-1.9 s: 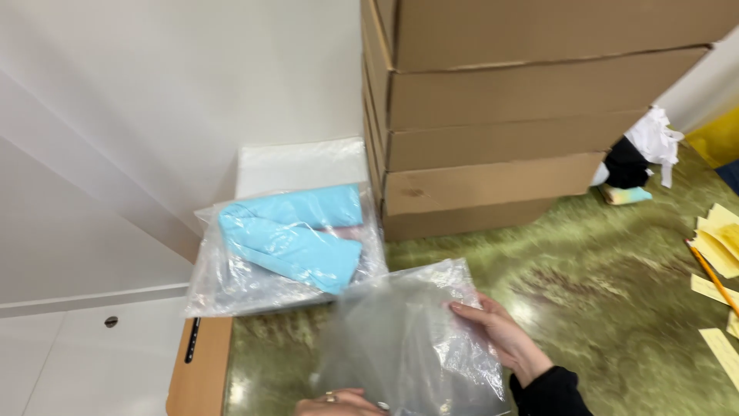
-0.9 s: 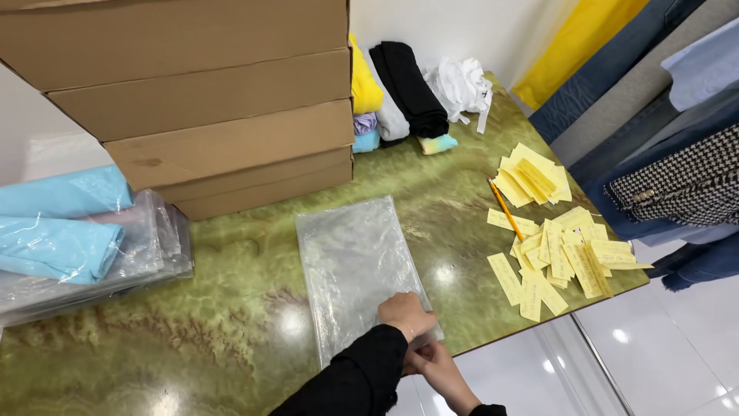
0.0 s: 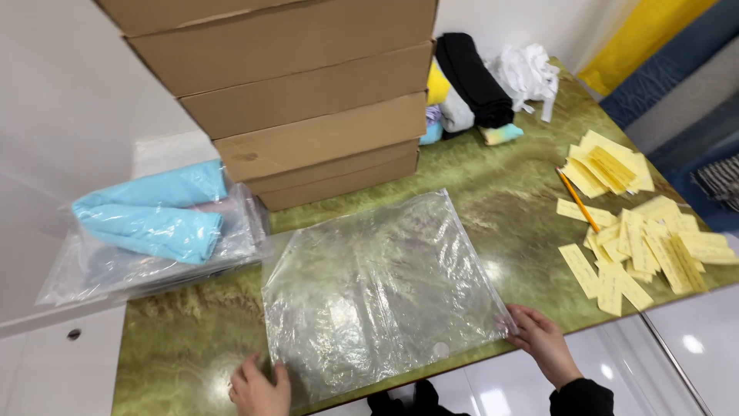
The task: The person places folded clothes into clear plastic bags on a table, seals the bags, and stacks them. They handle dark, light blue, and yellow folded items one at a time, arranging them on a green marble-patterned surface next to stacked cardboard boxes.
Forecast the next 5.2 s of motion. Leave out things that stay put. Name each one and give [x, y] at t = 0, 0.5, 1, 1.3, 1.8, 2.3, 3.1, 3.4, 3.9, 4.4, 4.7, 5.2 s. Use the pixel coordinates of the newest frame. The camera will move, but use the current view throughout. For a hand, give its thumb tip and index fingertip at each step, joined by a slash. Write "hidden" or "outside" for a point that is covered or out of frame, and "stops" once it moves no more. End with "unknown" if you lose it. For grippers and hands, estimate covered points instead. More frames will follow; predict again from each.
clear plastic zip bag: [379, 295] [377, 285] [380, 273] [368, 263] [363, 283] [360, 293] [351, 292] [351, 292] [351, 292] [351, 292] [351, 292] [346, 305]
folded yellow garment: [438, 83] [438, 83] [438, 83] [438, 83] [438, 83] [438, 83] [438, 83] [415, 60] [464, 130] [544, 264] [572, 282] [539, 252]
left hand: [283, 362]/[263, 354] [386, 325]/[380, 289] [415, 233]/[416, 231] [443, 199]/[445, 194] [445, 189]/[444, 192] [443, 169]/[444, 171] [443, 221]/[424, 201] [459, 212]/[454, 207] [430, 138]/[450, 150] [548, 274]/[523, 262] [527, 261]/[511, 274] [476, 275]/[472, 276]
right hand: [516, 313]/[508, 309] [519, 318]/[510, 314] [464, 224]/[465, 223] [446, 212]/[449, 211] [445, 204]/[447, 202] [501, 322]/[501, 327] [489, 123]/[483, 127] [418, 68]/[425, 90] [500, 152]/[490, 159] [565, 267]/[538, 269] [596, 279]/[558, 279] [550, 234]/[528, 250]

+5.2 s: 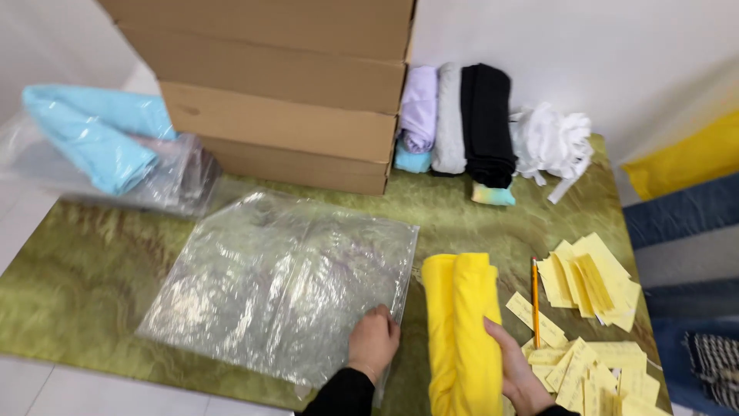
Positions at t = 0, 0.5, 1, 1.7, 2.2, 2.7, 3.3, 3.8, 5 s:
clear plastic zip bag: [283, 289] [294, 290] [326, 303] [330, 278] [336, 264] [329, 293] [304, 283] [314, 306] [324, 294]
folded yellow garment: [463, 335] [442, 348] [386, 318] [255, 286] [204, 238] [212, 255] [212, 255] [222, 255] [303, 296]
left hand: [391, 325]/[387, 325] [386, 318]/[382, 322] [406, 357]/[398, 354] [288, 398]/[284, 399] unknown
right hand: [483, 323]/[457, 326] [426, 345]/[419, 333] [362, 293]/[356, 316] [253, 267]/[265, 266] [197, 219]/[243, 224] [363, 369]/[364, 359] [354, 408]/outside [425, 288]/[427, 299] [380, 287]/[388, 305]

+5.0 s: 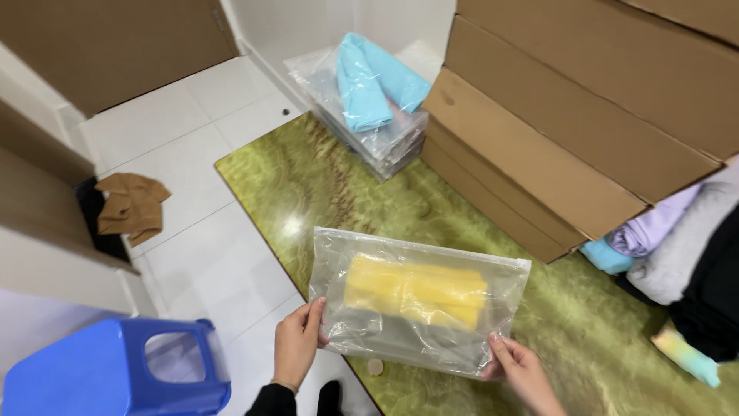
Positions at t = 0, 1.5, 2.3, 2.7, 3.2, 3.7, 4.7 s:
clear plastic zip bag: [416, 303] [411, 279] [418, 286] [416, 289] [410, 286] [421, 262] [426, 235]
folded yellow garment: [416, 292] [418, 288] [420, 286] [428, 266] [418, 278] [422, 258] [424, 234]
left hand: [322, 301]/[323, 329] [408, 268]/[399, 232] [358, 230]/[360, 227] [324, 298]/[330, 297] [411, 282]/[407, 235] [417, 279]/[410, 235] [424, 250]/[413, 211]
right hand: [492, 341]/[488, 363] [427, 268]/[433, 242] [493, 254]/[492, 252] [494, 359]/[495, 356] [416, 282]/[440, 253] [418, 266]/[440, 233] [424, 236]/[439, 207]

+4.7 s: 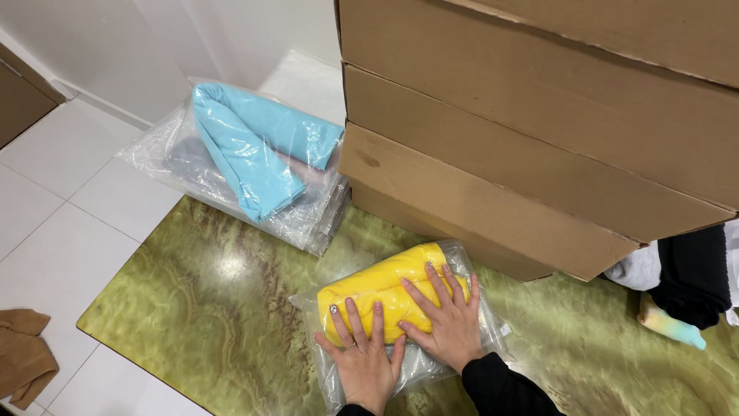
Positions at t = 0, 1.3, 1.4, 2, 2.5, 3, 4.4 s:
clear plastic zip bag: [402, 321] [390, 336] [391, 334] [394, 319] [402, 337] [329, 320] [260, 148]
folded yellow garment: [393, 297] [390, 321] [391, 322] [396, 311] [406, 327] [302, 322] [248, 150]
left hand: [404, 335]/[377, 301] [303, 374]/[305, 371] [299, 367]/[295, 356] [337, 334]/[316, 331] [325, 274]/[318, 289] [161, 256]/[176, 240] [249, 104]/[255, 77]
right hand: [400, 322]/[404, 281] [479, 352]/[478, 361] [481, 361]/[482, 365] [469, 342]/[465, 321] [480, 298]/[476, 296] [470, 365]/[481, 327] [244, 106]/[275, 88]

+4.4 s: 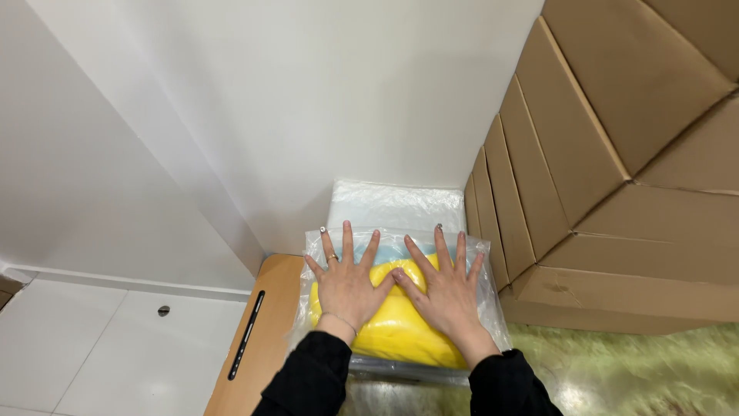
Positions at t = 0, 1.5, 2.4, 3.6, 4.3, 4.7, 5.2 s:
clear plastic zip bag: [398, 303] [388, 311] [385, 317] stops
clear plastic zip bag: hidden hidden hidden [394, 228] [251, 131] outside outside
left hand: [399, 270]/[377, 236] [396, 281]/[378, 247] outside [336, 228]/[330, 235] [307, 191]/[328, 199] outside outside
right hand: [394, 273]/[404, 241] [513, 390]/[515, 348] outside [416, 232]/[414, 229] [466, 290]/[441, 273] outside outside

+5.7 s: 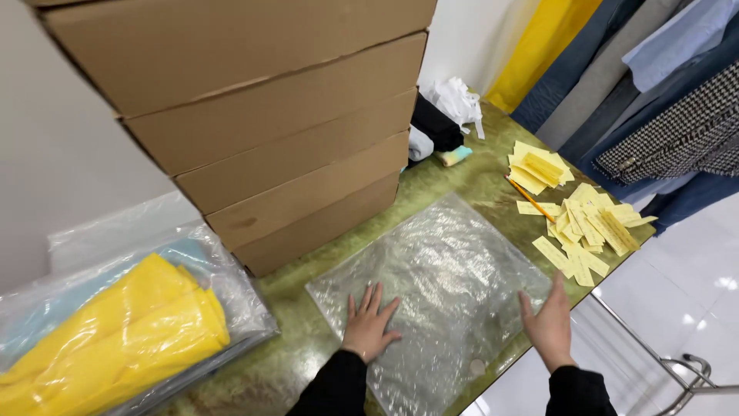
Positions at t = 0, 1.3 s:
clear plastic zip bag: [433, 300] [454, 267]
left hand: [401, 335]/[398, 298] [464, 339]/[466, 336]
right hand: [520, 293]/[560, 271] [466, 342]/[466, 341]

